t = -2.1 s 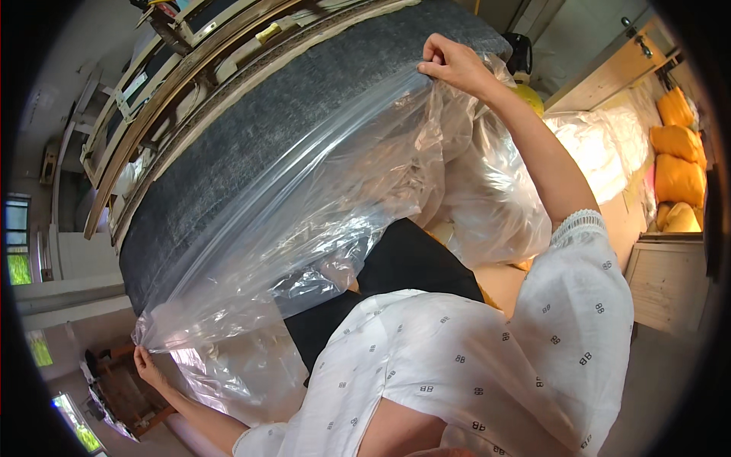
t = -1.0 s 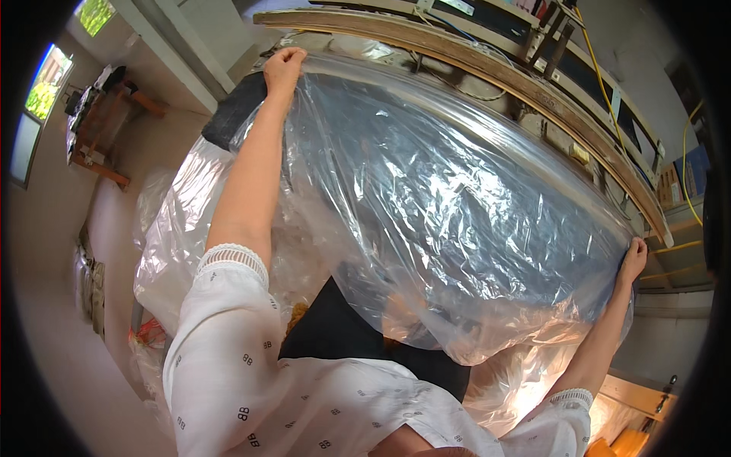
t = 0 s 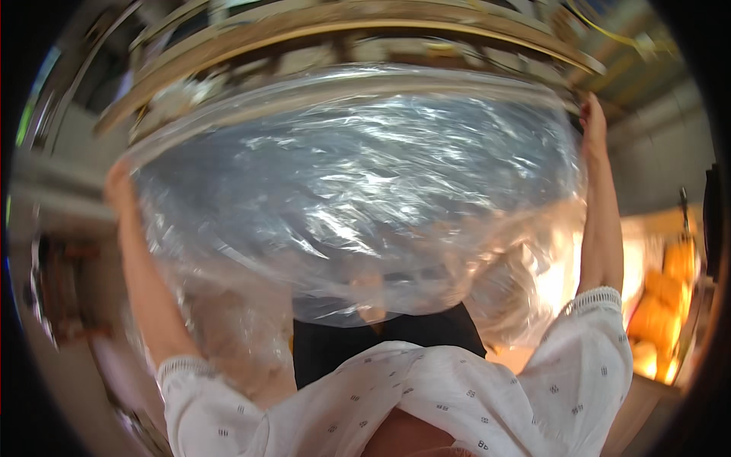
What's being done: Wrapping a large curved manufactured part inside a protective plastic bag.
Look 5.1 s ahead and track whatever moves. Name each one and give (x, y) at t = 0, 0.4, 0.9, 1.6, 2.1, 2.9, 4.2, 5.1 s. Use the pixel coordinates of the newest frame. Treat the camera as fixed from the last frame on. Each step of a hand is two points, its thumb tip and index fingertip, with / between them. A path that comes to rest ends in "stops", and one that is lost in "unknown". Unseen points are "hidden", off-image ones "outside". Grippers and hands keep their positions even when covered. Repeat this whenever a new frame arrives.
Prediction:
clear plastic bag: (360, 194) (410, 210) (429, 222) (377, 226) (327, 229) (401, 207) (407, 208) (368, 190)
left hand: (124, 163)/(124, 161) (129, 164)/(124, 154) (214, 175)/(208, 177) (190, 159)/(184, 163) (195, 157)/(187, 163) (190, 156)/(185, 158) (143, 201)/(142, 198) (175, 134)/(178, 136)
right hand: (594, 97)/(587, 105) (575, 189)/(578, 174) (540, 181)/(541, 149) (484, 266)/(481, 256) (431, 160)/(422, 161) (556, 157)/(559, 152) (539, 133)/(548, 130) (540, 88)/(541, 87)

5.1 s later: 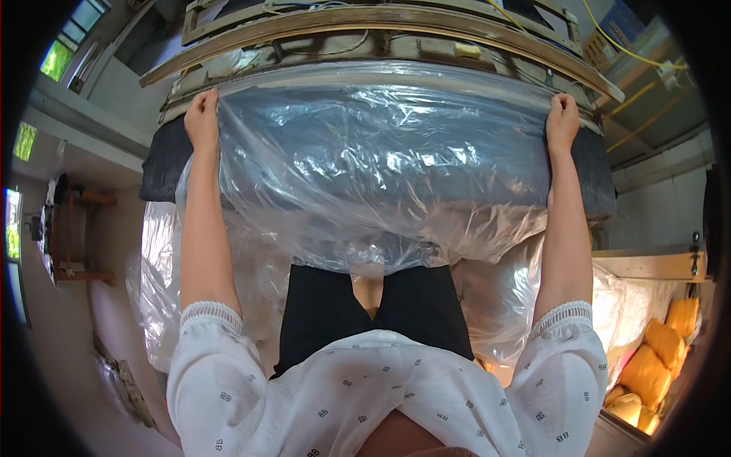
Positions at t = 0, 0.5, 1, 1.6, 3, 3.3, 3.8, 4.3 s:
clear plastic bag: (377, 166) (375, 160) (379, 161) (401, 199) (332, 224) (337, 220) (267, 289) (234, 353)
left hand: (214, 92)/(216, 95) (225, 81)/(217, 91) (222, 85)/(215, 93) (185, 152)/(185, 152) (250, 229)/(251, 225) (307, 222)/(311, 213) (279, 291)/(262, 262) outside
right hand: (555, 97)/(557, 97) (554, 95)/(564, 101) (561, 92)/(565, 111) (569, 174)/(575, 166) (451, 264)/(454, 215) (430, 267)/(433, 205) (311, 285)/(288, 249) (311, 158)/(287, 129)

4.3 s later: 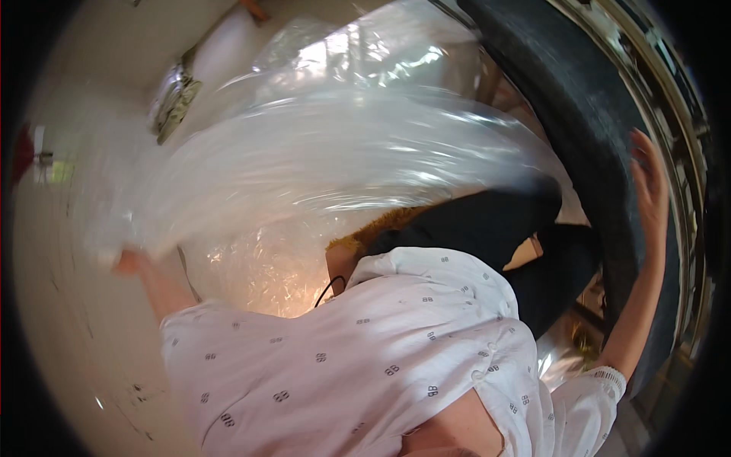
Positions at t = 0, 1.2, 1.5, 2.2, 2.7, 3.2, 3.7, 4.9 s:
clear plastic bag: hidden hidden hidden (519, 365) (522, 369) (518, 371) (564, 423) (595, 253)
left hand: (124, 240)/(115, 245) (301, 182)/(308, 170) (377, 128)/(371, 128) (598, 107)/(594, 100) (605, 115)/(599, 107) (609, 120)/(603, 112) (581, 381)/(614, 357) (564, 86)/(569, 53)
right hand: (630, 166)/(634, 136) (659, 256)/(663, 247) (620, 401)/(622, 396) (529, 365)/(518, 374) (538, 393)/(534, 396) (516, 401)/(519, 397) (595, 370)/(595, 363) (641, 380)/(640, 382)

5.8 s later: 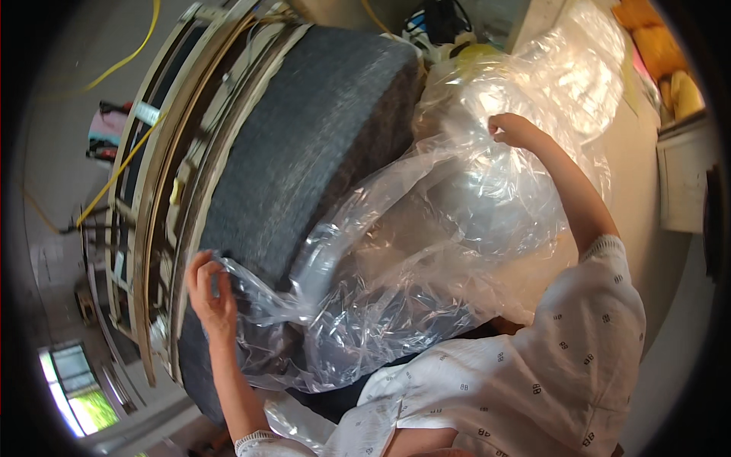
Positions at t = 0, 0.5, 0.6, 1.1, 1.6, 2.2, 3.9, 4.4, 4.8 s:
clear plastic bag: (394, 251) (381, 172) (380, 156) (355, 107) (358, 93) (359, 89) (301, 372) (263, 289) (270, 304)
black round dial knob: hidden (392, 31) (392, 31) (371, 33) (370, 31) (370, 33) hidden hidden hidden
left hand: (218, 272)/(215, 266) (347, 63)/(340, 60) (354, 58)/(344, 56) (358, 55)/(348, 55) (352, 59)/(347, 57) (354, 57)/(346, 55) outside (181, 387)/(177, 387) (204, 371)/(191, 376)
right hand: (496, 136)/(496, 131) (411, 77)/(407, 76) (403, 74)/(400, 72) (383, 65)/(387, 46) (380, 62)/(386, 44) (377, 62)/(385, 45) (493, 62)/(493, 59) (343, 66)/(335, 37) (370, 0)/(370, 5)

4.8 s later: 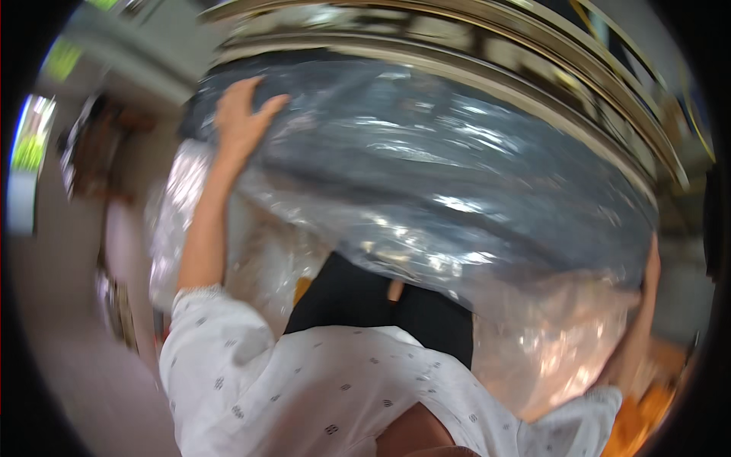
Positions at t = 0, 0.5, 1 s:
clear plastic bag: (434, 189) (414, 163) (350, 148)
left hand: (281, 101)/(257, 81) (241, 78)/(220, 69) (189, 92)/(187, 93)
right hand: (654, 237)/(648, 230) (643, 212)/(652, 206) (544, 136)/(544, 109)

